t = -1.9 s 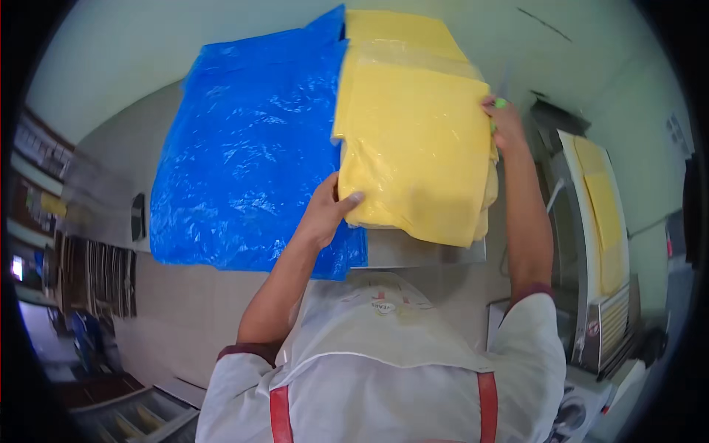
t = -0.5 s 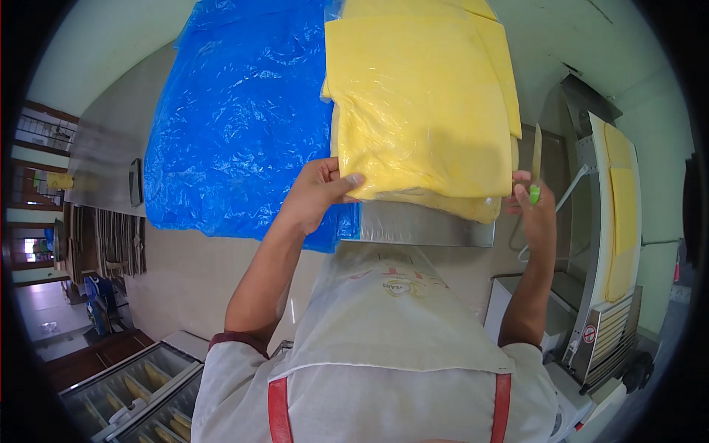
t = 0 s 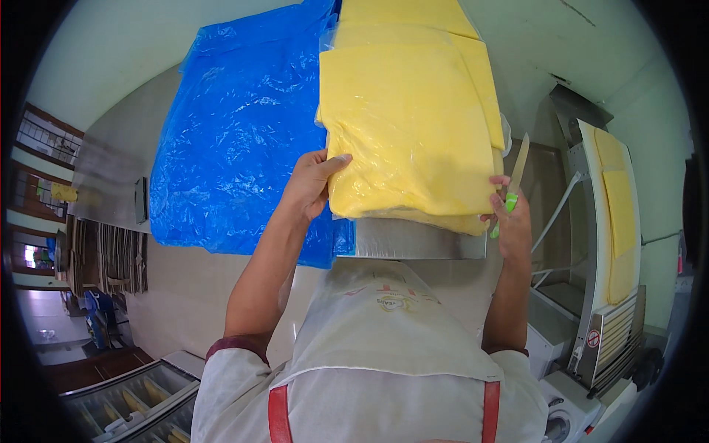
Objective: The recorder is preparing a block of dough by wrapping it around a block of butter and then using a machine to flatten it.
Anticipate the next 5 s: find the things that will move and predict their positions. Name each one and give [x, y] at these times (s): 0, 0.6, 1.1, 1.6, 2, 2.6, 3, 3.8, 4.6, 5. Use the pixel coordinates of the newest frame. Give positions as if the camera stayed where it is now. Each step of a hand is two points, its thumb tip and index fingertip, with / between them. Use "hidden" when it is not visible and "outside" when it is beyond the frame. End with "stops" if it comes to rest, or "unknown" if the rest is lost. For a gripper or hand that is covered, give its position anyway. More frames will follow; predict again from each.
green-handled knife: [513, 190] [519, 189] [518, 188] [515, 189] [496, 152] [460, 232] [473, 229] [460, 230] [404, 119] [418, 97]
yellow butter sheet: [408, 133] [415, 118] [415, 120] [407, 128] [398, 123] [408, 156] [413, 151] [408, 147] [411, 147] [413, 132]
left hand: [347, 150]/[354, 152] [364, 114]/[368, 117] [349, 116]/[357, 126] [354, 165]/[346, 142] [296, 189]/[332, 156] [335, 146]/[343, 145] [326, 129]/[333, 131] [338, 101]/[343, 103] [392, 141]/[377, 104] [384, 109]/[373, 80]
right hand: [492, 193]/[494, 180] [497, 193]/[495, 185] [497, 193]/[495, 185] [494, 194]/[492, 186] [469, 167]/[467, 156] [432, 233]/[435, 221] [449, 221]/[456, 211] [436, 221]/[441, 211] [417, 129]/[398, 101] [426, 106]/[421, 87]

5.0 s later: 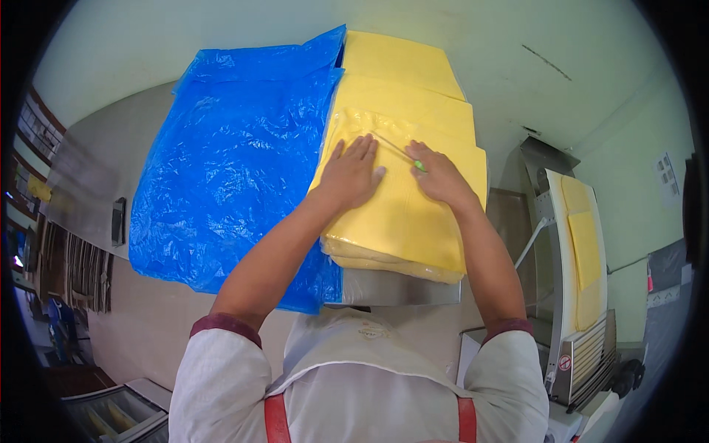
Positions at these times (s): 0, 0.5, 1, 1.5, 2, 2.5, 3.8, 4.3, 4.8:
green-handled knife: [410, 159] [458, 281] [462, 349] [442, 306] [440, 310] [509, 337] [594, 290] [595, 248] [587, 227]
yellow butter sheet: [401, 190] [419, 210] [431, 274] [424, 236] [572, 145] stops
yellow butter sheet: [404, 102] [404, 102] [399, 141] [419, 126] [533, 109] stops
clear plastic wrap: hidden hidden hidden hidden hidden [624, 274] [606, 224] [602, 219] [596, 219]
left hand: [379, 169]/[371, 140] [361, 252]/[364, 252] [333, 146]/[341, 152] [364, 118]/[371, 116] [312, 147]/[312, 135] [542, 299]/[540, 280] [581, 199]/[581, 210] [573, 203]/[572, 205] [583, 212]/[582, 213]
right hand: [416, 169]/[413, 150] [441, 264]/[442, 257] [453, 332]/[460, 318] [439, 287]/[449, 280] [435, 293]/[429, 293] [504, 336]/[505, 334] [591, 286]/[590, 286] [593, 245]/[592, 245] [585, 223]/[582, 226]

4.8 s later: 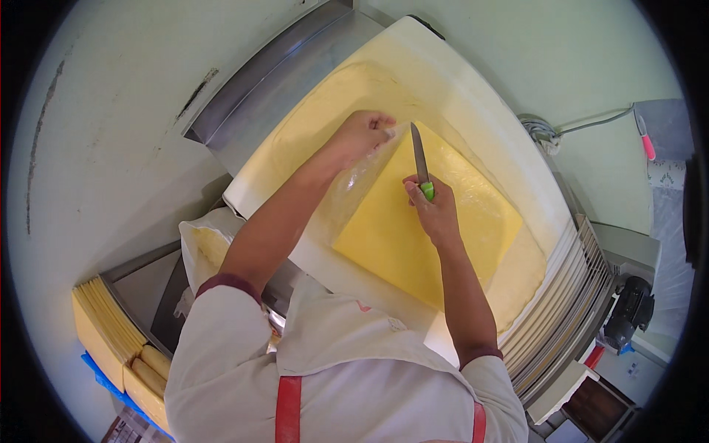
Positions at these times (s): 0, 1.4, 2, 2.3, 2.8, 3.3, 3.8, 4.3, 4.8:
green-handled knife: [424, 179] [408, 183] [433, 191] [410, 198] [424, 198] [532, 292] [508, 255] [490, 288] [471, 349]
clear plastic wrap: [412, 210] [423, 208] [421, 210] [417, 209] [419, 211] [447, 229] stops
left hand: [398, 137]/[396, 138] [358, 186]/[354, 185] [363, 165]/[359, 166] [361, 152]/[361, 159] [349, 142]/[346, 149] [423, 176]/[433, 155] [502, 240]/[516, 216] [501, 236]/[515, 214] [367, 150]/[356, 116]
right hand: [408, 183]/[408, 186] [390, 191]/[395, 194] [418, 195]/[420, 188] [420, 214]/[417, 195] [443, 219]/[433, 200] [530, 297]/[534, 284] [506, 258]/[514, 243] [486, 290]/[495, 275] [471, 352]/[475, 336]

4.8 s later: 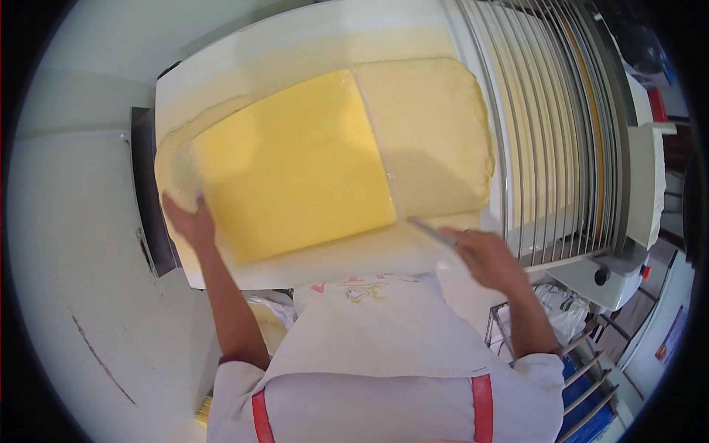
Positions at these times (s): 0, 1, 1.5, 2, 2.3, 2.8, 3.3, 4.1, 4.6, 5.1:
green-handled knife: [449, 240] [373, 42] stops
yellow butter sheet: [297, 164] [297, 164] [297, 164] [297, 164] [297, 164] [297, 164] [251, 147] [315, 150] [310, 161] [318, 156]
clear plastic wrap: [288, 166] [280, 227] [261, 191] [268, 169] [278, 158] [272, 170] [155, 200] [301, 151] [308, 170] [321, 169]
left hand: [200, 190]/[171, 188] [221, 306]/[228, 308] [208, 255]/[191, 241] [161, 108]/[166, 108] [156, 116]/[165, 114] [205, 196]/[208, 212] unknown
right hand: [459, 242]/[445, 220] [363, 187]/[349, 169] [374, 293]/[367, 261] [314, 112]/[311, 94] [304, 38]/[308, 38] [296, 128]/[294, 93] unknown

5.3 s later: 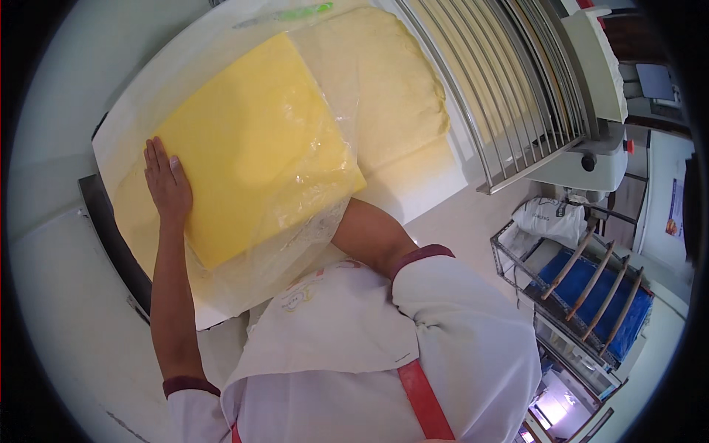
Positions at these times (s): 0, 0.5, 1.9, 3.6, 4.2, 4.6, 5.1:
yellow butter sheet: [260, 150] [204, 187] stops
clear plastic wrap: [260, 161] [256, 160] [137, 262] [236, 337] hidden hidden hidden
pale dough sheet: [294, 127] [294, 127] [294, 127] [294, 127] [294, 127] [296, 160] [295, 155]
left hand: [173, 158]/[157, 138] [182, 156]/[164, 135] [72, 286]/[77, 292] [237, 354]/[238, 353] [349, 33]/[340, 13] [400, 19]/[379, 17] [191, 33]/[199, 55]

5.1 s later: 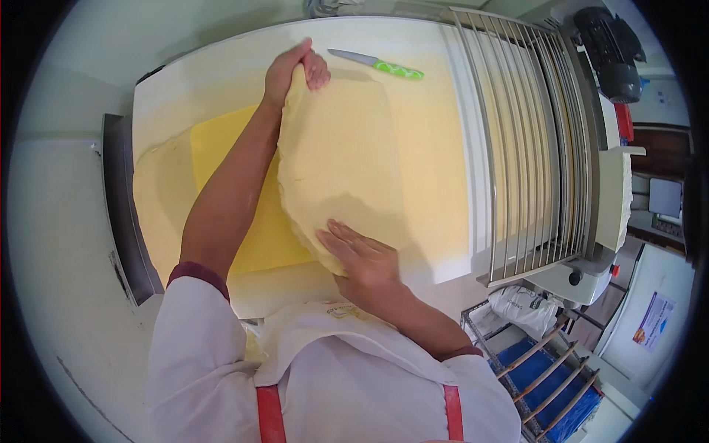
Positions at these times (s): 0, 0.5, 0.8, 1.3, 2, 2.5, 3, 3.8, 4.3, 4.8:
pale dough sheet: [321, 183] [314, 187] [308, 185] [324, 184] [319, 190] [317, 191] [317, 193] [302, 196] [298, 205] [307, 177]
left hand: [301, 44]/[300, 72] [276, 146]/[265, 122] [305, 159]/[282, 126] [296, 97]/[286, 108] [310, 95]/[304, 102] [335, 91]/[329, 96] [343, 92]/[339, 94] [346, 46]/[343, 51] [384, 88]/[374, 92] [356, 127]/[353, 114]
right hand: [338, 264]/[326, 234] [301, 89]/[302, 84] [270, 95]/[276, 90] [305, 92]/[299, 86] [319, 94]/[325, 98] [346, 88]/[351, 95] [360, 91]/[367, 96] [370, 77]/[369, 84] [404, 90]/[395, 89] [342, 260]/[331, 239]

